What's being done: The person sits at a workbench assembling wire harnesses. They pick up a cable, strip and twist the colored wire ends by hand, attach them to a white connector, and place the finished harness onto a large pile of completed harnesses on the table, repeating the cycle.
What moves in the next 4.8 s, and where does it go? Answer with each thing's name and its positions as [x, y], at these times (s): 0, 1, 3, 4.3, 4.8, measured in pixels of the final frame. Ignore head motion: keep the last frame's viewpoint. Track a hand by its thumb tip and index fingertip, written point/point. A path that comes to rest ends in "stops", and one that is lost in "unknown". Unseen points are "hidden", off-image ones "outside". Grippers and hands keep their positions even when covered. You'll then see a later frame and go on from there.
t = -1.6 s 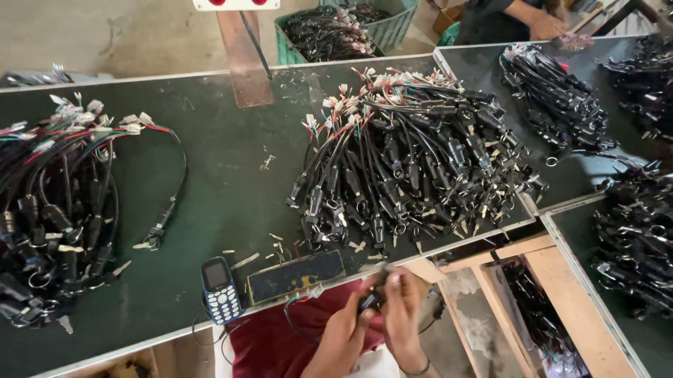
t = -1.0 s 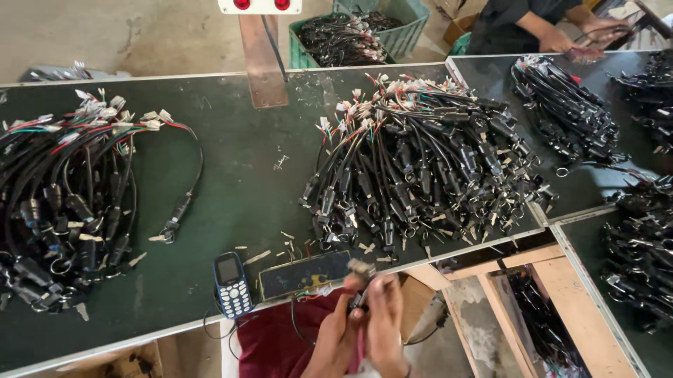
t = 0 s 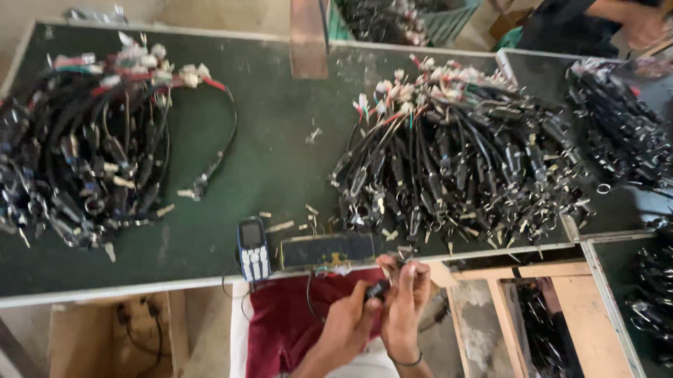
black ignition switch harness: [374, 292] [398, 307] [297, 188] [139, 109] hidden
black ignition switch harness: [222, 154] [222, 154] [222, 154] [222, 154] [268, 136]
keys on a ring: [403, 258] [424, 283] [310, 187] hidden hidden
left hand: [375, 300]/[371, 293] [399, 320]/[393, 305] [282, 213]/[302, 183] [155, 130]/[119, 103] [301, 151]/[295, 128]
right hand: [411, 270]/[406, 270] [433, 289]/[429, 287] [400, 326]/[387, 313] [379, 333]/[377, 322] [399, 316]/[401, 313]

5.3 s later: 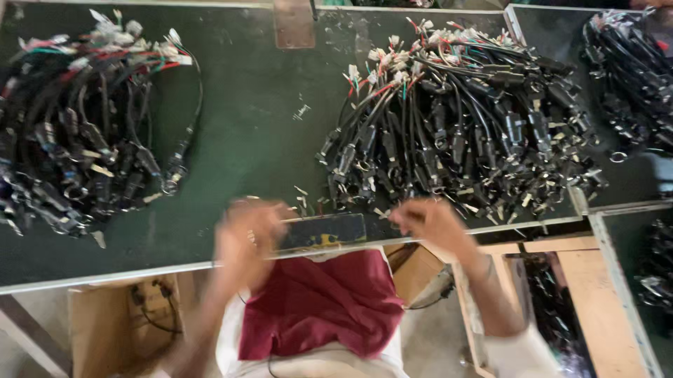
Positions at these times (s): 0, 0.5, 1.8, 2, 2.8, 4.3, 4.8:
black ignition switch harness: hidden [390, 146] [307, 302] [324, 289] [316, 302] [319, 307] [319, 308]
left hand: [273, 218]/[284, 218] [301, 356]/[310, 331] [309, 269]/[319, 279] [329, 282]/[332, 291] [326, 292]/[324, 303] [327, 299]/[330, 308] [326, 299]/[330, 311]
right hand: [396, 216]/[390, 213] [399, 101]/[394, 107] [341, 294]/[332, 281] [337, 268]/[333, 273] [334, 278]/[329, 281] [335, 278]/[335, 284] [340, 283]/[337, 293]

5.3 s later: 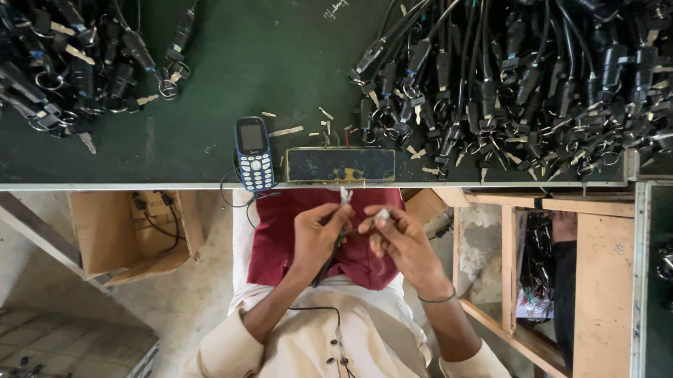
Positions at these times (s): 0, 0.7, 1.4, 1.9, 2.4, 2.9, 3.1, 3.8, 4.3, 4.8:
left hand: [347, 208]/[352, 219] [350, 199]/[345, 208] [351, 191]/[349, 194] [334, 199]/[332, 202] [336, 196]/[332, 202] [325, 192]/[325, 190] [326, 197]/[323, 204] [327, 201]/[322, 206] [326, 202]/[324, 205] [328, 187]/[332, 201]
right hand: [381, 218]/[368, 209] [379, 203]/[372, 216] [356, 182]/[352, 194] [348, 187]/[342, 188] [346, 187]/[343, 193] [346, 188]/[341, 192] [346, 188]/[341, 192] [348, 186]/[344, 190] [346, 188]/[343, 193] [333, 244]/[322, 234]

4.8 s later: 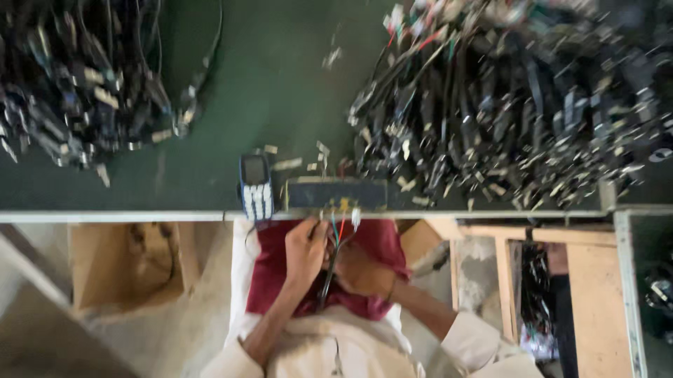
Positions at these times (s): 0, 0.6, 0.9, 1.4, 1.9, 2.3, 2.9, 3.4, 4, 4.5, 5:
black ignition switch harness: [330, 271] [331, 277] [300, 241] [307, 243] [308, 248] [344, 258] [339, 251] [304, 232] [227, 108] [119, 53] [119, 53]
black ignition switch harness: hidden hidden hidden hidden hidden hidden hidden hidden hidden [602, 33] [382, 164]
keys on a ring: hidden [364, 272] [367, 265] [373, 256] [376, 259] [576, 192] [387, 226] [341, 198] [275, 158] [153, 77] [153, 77]
left hand: [327, 217]/[331, 231] [330, 212]/[338, 221] [356, 291]/[357, 248] [353, 268]/[360, 239] [362, 271]/[369, 223] [369, 270]/[352, 202] [352, 263]/[326, 198] [356, 261]/[356, 202] [226, 152]/[255, 133] [290, 247]/[299, 213] [342, 209]/[333, 168]
right hand: [331, 274]/[321, 263] [356, 281]/[350, 267] [360, 268]/[361, 259] [373, 262]/[378, 253] [375, 269]/[379, 266] [521, 220]/[512, 203] [382, 228]/[371, 225] [371, 229]/[368, 216] [499, 202]/[490, 199] [545, 32]/outside [380, 213]/[384, 199]

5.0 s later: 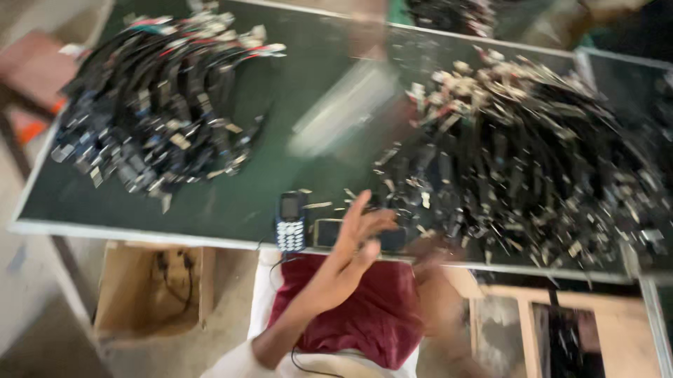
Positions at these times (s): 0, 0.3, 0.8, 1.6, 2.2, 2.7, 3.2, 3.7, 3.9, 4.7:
black ignition switch harness: [405, 210] [377, 268] [357, 286] [359, 302] [348, 293] [355, 298] [354, 305] [360, 306] [366, 303] [361, 297]
left hand: [370, 245]/[364, 209] [380, 265]/[385, 266] [358, 289]/[362, 274] [361, 299]/[367, 305] [358, 287]/[367, 288] [364, 294]/[367, 307] [368, 301]/[369, 317] [367, 303]/[369, 318] [374, 299]/[369, 314] [367, 283]/[369, 295]
right hand: [402, 253]/[406, 242] [416, 264]/[388, 263] [383, 268]/[369, 260] [388, 270]/[373, 283] [381, 270]/[369, 262] [368, 282]/[364, 293] [366, 290]/[360, 296] [366, 290]/[363, 290] [380, 283]/[375, 285] [397, 287]/[385, 283]

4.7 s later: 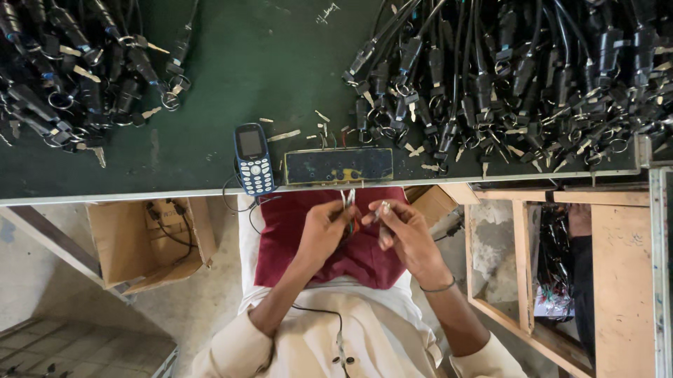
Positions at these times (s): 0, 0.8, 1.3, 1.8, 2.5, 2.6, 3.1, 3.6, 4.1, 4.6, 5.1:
black ignition switch harness: [348, 223] [343, 222] [342, 225] [342, 228] [342, 227] [342, 227] [341, 226] [339, 230] [339, 232] [331, 239] [321, 239]
left hand: [353, 208]/[356, 219] [352, 194]/[354, 204] [350, 194]/[352, 201] [350, 193]/[352, 203] [353, 190]/[353, 197] [352, 191]/[351, 199] [345, 184]/[344, 192] [339, 197]/[336, 204] [341, 189]/[334, 199] [328, 192]/[321, 203] [323, 182]/[327, 192]
right hand: [385, 208]/[373, 206] [360, 192]/[363, 206] [359, 188]/[361, 205] [361, 190]/[360, 209] [361, 189]/[361, 209] [361, 190]/[361, 210] [372, 169]/[367, 202] [349, 189]/[342, 197] [346, 185]/[342, 193] [344, 185]/[342, 194] [334, 238]/[309, 230]

